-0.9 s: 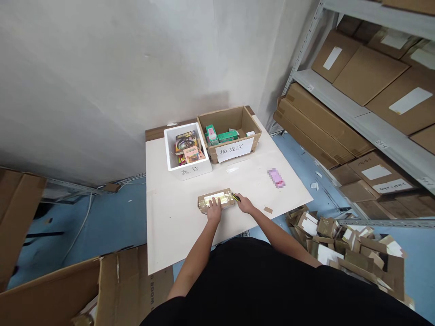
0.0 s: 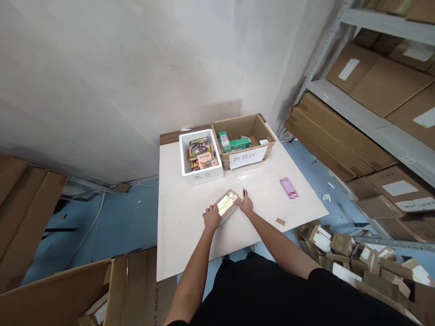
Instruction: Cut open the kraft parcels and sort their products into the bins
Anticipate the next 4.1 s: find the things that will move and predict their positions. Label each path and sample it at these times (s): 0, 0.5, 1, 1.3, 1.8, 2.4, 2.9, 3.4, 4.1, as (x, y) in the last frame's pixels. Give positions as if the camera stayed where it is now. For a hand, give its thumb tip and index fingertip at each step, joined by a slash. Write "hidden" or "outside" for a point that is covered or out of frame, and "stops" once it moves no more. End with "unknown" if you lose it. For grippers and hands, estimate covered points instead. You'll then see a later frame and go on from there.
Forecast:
black and yellow utility knife: (244, 194) (244, 204) (247, 191) (244, 198) (244, 199) (249, 203) (244, 200) (248, 199) (253, 202)
left hand: (218, 213)/(218, 205) (227, 213)/(233, 198) (230, 215)/(228, 207) (231, 214)/(227, 206) (231, 214)/(227, 206) (230, 214)/(227, 205) (223, 215)/(223, 204) stops
right hand: (235, 201)/(245, 190) (237, 210)/(246, 198) (247, 194)/(247, 186) (249, 204)/(244, 198) (248, 205)/(243, 197) (253, 208)/(248, 201) (243, 204)/(243, 196) (249, 202)/(245, 195) (254, 207)/(252, 199)

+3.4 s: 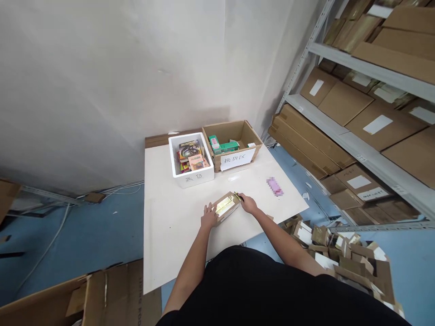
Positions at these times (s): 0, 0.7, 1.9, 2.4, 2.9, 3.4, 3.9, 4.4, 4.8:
small kraft cardboard box: (225, 207) (226, 207) (204, 207) (187, 210) (191, 208) (202, 209) (204, 208) (205, 208) (208, 210)
black and yellow utility knife: (240, 197) (245, 200) (218, 206) (217, 212) (235, 220) (201, 200) (201, 202) (225, 221) (228, 204)
left hand: (217, 212)/(215, 203) (217, 213)/(216, 203) (198, 221)/(195, 215) (179, 216)/(176, 204) (184, 223)/(188, 197) (207, 221)/(198, 202) unknown
right hand: (241, 200)/(237, 194) (246, 204)/(243, 197) (213, 203)/(214, 206) (213, 207)/(214, 210) (230, 214)/(233, 217) (200, 203)/(199, 194) (200, 210)/(199, 200) (225, 223)/(223, 217) (217, 210)/(227, 199)

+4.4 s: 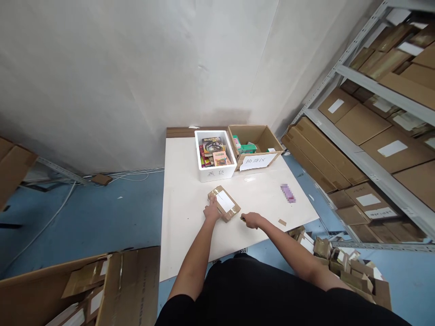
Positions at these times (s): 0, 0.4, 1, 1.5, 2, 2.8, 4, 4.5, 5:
small kraft cardboard box: (224, 203) (226, 205) (229, 204) (234, 205) (235, 204) (235, 204) (244, 200) (247, 208) (246, 207)
black and yellow utility knife: (243, 218) (246, 202) (248, 191) (256, 204) (256, 203) (258, 210) (263, 194) (271, 187) (270, 197)
left hand: (225, 216)/(215, 196) (231, 215)/(221, 202) (230, 211)/(224, 203) (233, 213)/(231, 204) (234, 212)/(231, 203) (234, 212)/(231, 203) (239, 211)/(243, 196) (252, 213)/(244, 206) (251, 212)/(246, 203)
right hand: (244, 220)/(241, 214) (236, 206)/(245, 198) (241, 197)/(248, 190) (256, 208)/(254, 203) (255, 207)/(253, 202) (256, 214)/(255, 209) (254, 203)/(258, 192) (265, 191)/(265, 185) (266, 201)/(261, 197)

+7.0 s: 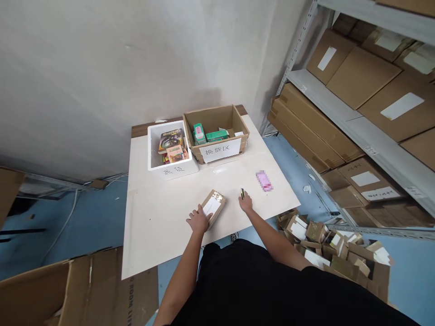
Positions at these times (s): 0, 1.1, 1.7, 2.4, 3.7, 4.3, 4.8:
black and yellow utility knife: (243, 194) (241, 207) stops
left hand: (209, 211)/(198, 205) (205, 214)/(207, 218) (207, 212)/(208, 215) (205, 213)/(206, 217) (218, 238)/(217, 227) (218, 234)/(218, 231) (218, 234)/(219, 230)
right hand: (238, 197)/(243, 191) (214, 211)/(221, 191) (219, 207)/(223, 190) (220, 220)/(220, 202) (219, 203)/(218, 187) (215, 210)/(211, 198) (211, 204)/(209, 192)

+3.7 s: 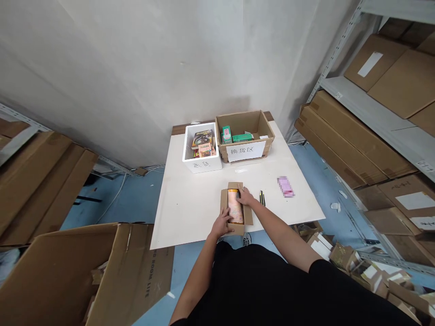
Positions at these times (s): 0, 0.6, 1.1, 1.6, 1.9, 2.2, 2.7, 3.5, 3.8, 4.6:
small kraft cardboard box: (235, 209) (234, 206) (235, 205) (236, 206) (235, 206) (237, 206) (238, 205) (238, 204) (236, 203) (234, 194)
orange product packet: (235, 206) (235, 206) (235, 205) (235, 206) (235, 207) (237, 206) (237, 205) (237, 204) (235, 205) (231, 195)
white foam wrap sheet: (235, 207) (236, 209) (235, 209) (236, 210) (236, 211) (237, 208) (237, 206) (235, 206) (235, 203) (233, 190)
left hand: (233, 231)/(233, 221) (233, 228)/(234, 225) (233, 228)/(235, 225) (233, 227)/(235, 225) (233, 226)/(235, 225) (233, 226)/(235, 225) (235, 226)/(236, 224) (233, 224)/(233, 224) (231, 223)/(232, 221) (226, 214)/(226, 213)
right hand: (237, 199)/(238, 185) (233, 205)/(231, 193) (230, 199)/(229, 188) (230, 198)/(231, 189) (229, 198)/(232, 189) (232, 197)/(236, 188) (232, 199)/(233, 188) (234, 197)/(236, 189) (234, 193)/(237, 189) (237, 177)/(242, 177)

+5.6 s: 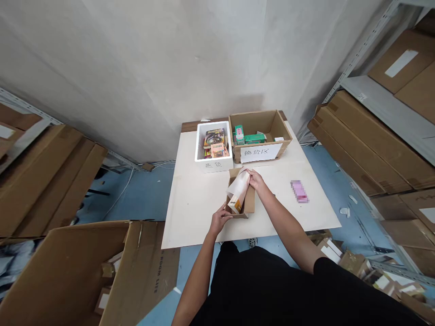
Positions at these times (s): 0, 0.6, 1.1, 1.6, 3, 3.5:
small kraft cardboard box: (240, 197) (225, 200) (221, 199) (217, 197) (211, 203) (184, 199)
orange product packet: (238, 195) (225, 203) (218, 201) (216, 200) (239, 193) (226, 202)
white foam wrap sheet: (239, 187) (228, 192) (222, 203) (219, 202) (236, 192) (234, 204)
left hand: (231, 217)/(232, 216) (217, 219)/(218, 218) (214, 221)/(215, 222) (216, 220)/(217, 219) (200, 207)/(201, 196) (186, 210)/(185, 197)
right hand: (245, 170)/(248, 169) (230, 179)/(234, 176) (224, 198)/(225, 186) (220, 195)/(216, 186) (245, 194)/(247, 184) (227, 209)/(228, 198)

